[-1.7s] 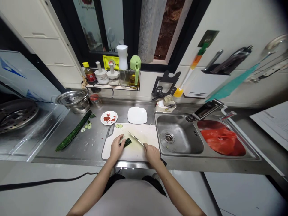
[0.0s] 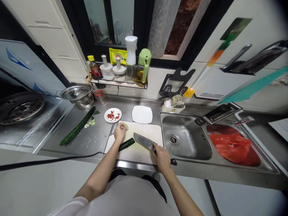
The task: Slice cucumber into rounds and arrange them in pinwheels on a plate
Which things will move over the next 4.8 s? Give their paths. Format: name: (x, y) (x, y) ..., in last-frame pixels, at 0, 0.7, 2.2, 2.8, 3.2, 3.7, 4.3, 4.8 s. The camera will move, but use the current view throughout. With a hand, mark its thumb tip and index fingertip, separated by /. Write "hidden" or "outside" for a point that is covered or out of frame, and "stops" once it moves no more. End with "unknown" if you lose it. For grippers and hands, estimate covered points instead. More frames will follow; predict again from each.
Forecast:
kitchen knife: (150, 145) (149, 144) (148, 145) (146, 140) (140, 142) (138, 143) (137, 143) (139, 147)
left hand: (126, 127)/(125, 126) (126, 125)/(125, 125) (122, 127)/(122, 125) (123, 137)/(124, 136) (130, 141)/(131, 139) stops
right hand: (154, 152)/(154, 144) (154, 151)/(153, 145) (152, 151)/(151, 146) (149, 147)/(148, 146) (145, 148)/(144, 149) (142, 149)/(142, 149) (142, 149)/(141, 149) (145, 155)/(143, 154)

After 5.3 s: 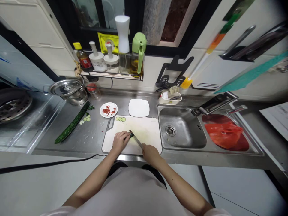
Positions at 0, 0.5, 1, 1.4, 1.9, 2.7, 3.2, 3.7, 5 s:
kitchen knife: (139, 142) (137, 140) (136, 139) (137, 140) (135, 138) stops
right hand: (146, 150)/(143, 148) (143, 147)/(141, 146) (142, 146)/(140, 145) (143, 148)/(141, 146) (141, 145)/(139, 144) stops

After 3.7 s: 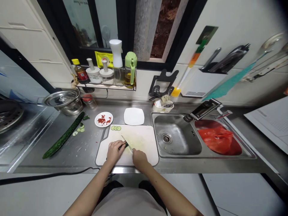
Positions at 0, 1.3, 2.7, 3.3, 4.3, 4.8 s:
kitchen knife: (129, 146) (130, 147) (130, 148) (130, 147) (133, 147) (140, 148)
left hand: (125, 145)/(126, 143) (125, 145)/(126, 143) (125, 146)/(126, 144) (125, 145)/(126, 143) (125, 145)/(126, 143) (125, 138)/(124, 134)
right hand: (136, 155)/(134, 153) (136, 155)/(134, 153) (136, 156)/(134, 154) (137, 157)/(134, 154) (140, 154)/(138, 153) (144, 154)/(143, 146)

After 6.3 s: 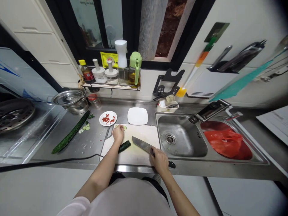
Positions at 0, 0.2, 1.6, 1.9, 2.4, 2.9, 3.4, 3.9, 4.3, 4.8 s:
kitchen knife: (148, 148) (148, 148) (138, 145) (136, 145) (133, 145) (133, 146) (136, 151) (135, 148) (131, 144) (135, 150)
left hand: (122, 128)/(123, 127) (123, 128)/(123, 127) (127, 147)/(127, 142) stops
right hand: (154, 154)/(152, 148) (154, 154)/(152, 148) (142, 151)/(143, 152) (140, 152)/(140, 152) (138, 151)/(137, 151) (138, 153)/(137, 152) (142, 158)/(140, 157) (141, 156)/(139, 155) (137, 151)/(135, 151) (141, 158)/(139, 156)

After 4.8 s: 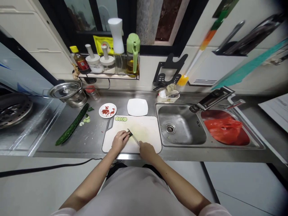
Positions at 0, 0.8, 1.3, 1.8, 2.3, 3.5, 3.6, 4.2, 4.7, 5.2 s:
kitchen knife: (136, 140) (132, 135) (133, 136) (133, 136) (132, 134) (134, 137) (132, 136) (134, 132) (141, 134) (148, 139)
left hand: (128, 135)/(130, 133) (128, 136)/(130, 133) (128, 135)/(130, 133) (129, 135)/(130, 133) (128, 135)/(130, 133) (128, 136)/(130, 133) (128, 136)/(130, 133) (129, 136)/(130, 133) (123, 130)/(123, 127) (137, 135)/(137, 132)
right hand: (142, 147)/(140, 146) (138, 141)/(136, 141) (139, 143)/(137, 142) (140, 143)/(137, 142) (137, 141)/(135, 140) (139, 144)/(137, 142) (139, 143)/(137, 141) (140, 138)/(138, 137) (146, 139)/(146, 131) (150, 142)/(148, 136)

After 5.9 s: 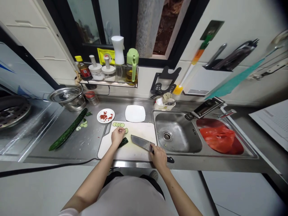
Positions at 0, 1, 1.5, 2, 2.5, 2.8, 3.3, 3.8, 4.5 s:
kitchen knife: (147, 145) (145, 143) (144, 144) (145, 143) (144, 143) (143, 143) (140, 142) (132, 141) (132, 144)
round cucumber slice: (126, 130) (125, 125) stops
left hand: (125, 130)/(124, 130) (123, 124)/(122, 125) (123, 126)/(123, 125) (117, 127)/(117, 126) (115, 136)/(116, 135) (119, 139)/(120, 138) (124, 145)/(124, 140) (124, 141)/(126, 139) (124, 141)/(126, 139)
right hand: (153, 152)/(151, 144) (151, 150)/(149, 144) (150, 149)/(149, 144) (151, 148)/(149, 143) (149, 149)/(148, 144) (148, 147)/(147, 144) (141, 146)/(141, 148) (135, 147)/(135, 148) (136, 150)/(135, 149)

